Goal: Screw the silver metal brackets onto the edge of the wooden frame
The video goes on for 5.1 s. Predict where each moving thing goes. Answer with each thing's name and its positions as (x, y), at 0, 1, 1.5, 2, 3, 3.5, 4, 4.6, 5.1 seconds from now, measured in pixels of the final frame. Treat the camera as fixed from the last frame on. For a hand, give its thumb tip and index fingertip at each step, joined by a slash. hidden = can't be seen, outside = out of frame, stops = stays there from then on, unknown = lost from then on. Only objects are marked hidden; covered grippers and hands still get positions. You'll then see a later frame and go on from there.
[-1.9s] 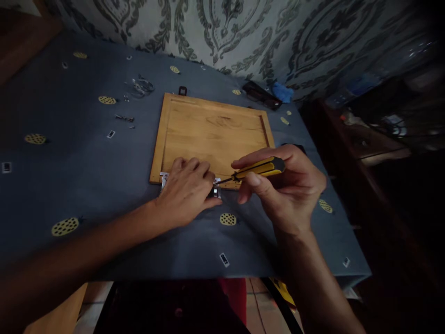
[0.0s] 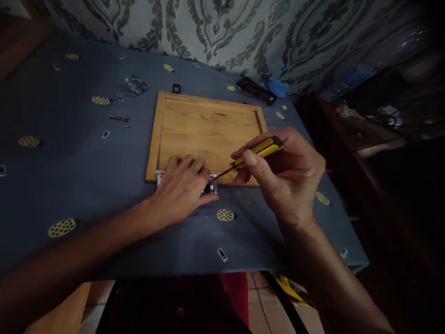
yellow and black screwdriver: (249, 159) (260, 161) (257, 163) (246, 160) (262, 157) (250, 159) (248, 161) stops
right hand: (237, 152)/(247, 156) (265, 152)/(258, 151) (260, 157)/(255, 153) (237, 164)/(241, 160) (256, 156)/(268, 147) (246, 158)/(256, 151) (241, 163)/(247, 148) (234, 164)/(241, 160) (239, 163)/(244, 158)

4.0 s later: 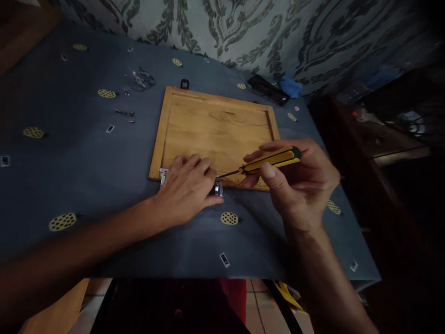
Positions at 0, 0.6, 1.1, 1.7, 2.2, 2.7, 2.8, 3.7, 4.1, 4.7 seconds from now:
right hand: (254, 166)/(262, 150) (246, 167)/(254, 162) (251, 165)/(257, 160) (262, 161)/(262, 153) (249, 164)/(255, 159) (251, 167)/(254, 154) (249, 167)/(254, 156) (247, 164)/(254, 159) (248, 165)/(252, 159) (264, 163)/(266, 153)

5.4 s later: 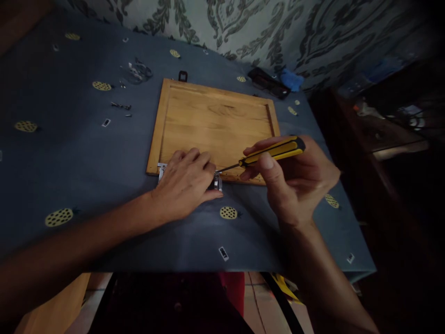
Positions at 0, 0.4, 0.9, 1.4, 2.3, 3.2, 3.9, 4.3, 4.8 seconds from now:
yellow and black screwdriver: (262, 156) (261, 149) (262, 153) (258, 155) (293, 155) (274, 157) (297, 152) (282, 154) (273, 154)
right hand: (258, 154)/(253, 149) (301, 108)/(265, 123) unknown

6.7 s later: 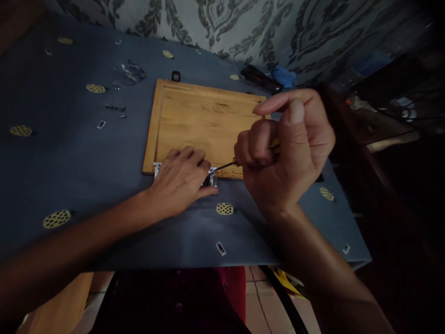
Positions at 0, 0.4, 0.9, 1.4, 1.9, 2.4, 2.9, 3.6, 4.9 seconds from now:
yellow and black screwdriver: (264, 151) (264, 152) (266, 148) (256, 145) (252, 153) (256, 146) (267, 126) (256, 133) (256, 137)
left hand: (214, 189)/(203, 173) (215, 189)/(202, 171) (247, 143)/(262, 117) (258, 134)/(271, 129) (266, 144)/(267, 138) (260, 148)/(271, 144) (273, 108)/(287, 114) (259, 134)/(270, 131) (253, 138)/(303, 132)
right hand: (292, 91)/(267, 120) (305, 81)/(259, 110) (370, 89)/(286, 62) (345, 113)/(284, 63) (213, 200)/(231, 143) (211, 191)/(220, 151) (212, 191)/(221, 149) (212, 189)/(219, 152) (212, 190)/(217, 156)

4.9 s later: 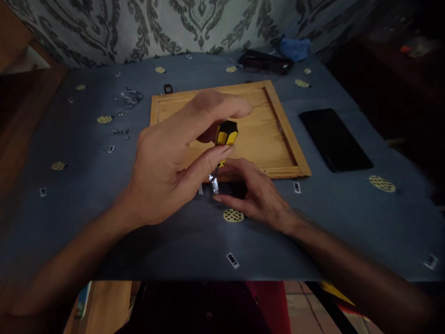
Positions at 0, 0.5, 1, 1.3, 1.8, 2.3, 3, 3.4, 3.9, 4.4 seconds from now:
yellow and black screwdriver: (224, 145) (230, 137) (228, 136) (233, 136) (231, 135) (229, 123) (234, 125) (227, 130) (225, 131) (224, 138)
left hand: (225, 144)/(268, 132) (246, 137)/(247, 140) (235, 120)/(239, 132) (244, 127)/(242, 131) (226, 114)/(238, 128) (214, 76)/(233, 115) (222, 127)/(230, 128) (223, 121)/(226, 134) (224, 134)/(234, 132) (224, 137)/(244, 139)
right hand: (212, 198)/(212, 162) (211, 198)/(213, 168) (213, 196)/(215, 171) (212, 196)/(214, 172) (212, 197)/(216, 173) (213, 196)/(213, 170) (214, 196)/(212, 168) (212, 197)/(214, 171) (211, 198)/(213, 169) (212, 197)/(212, 166)

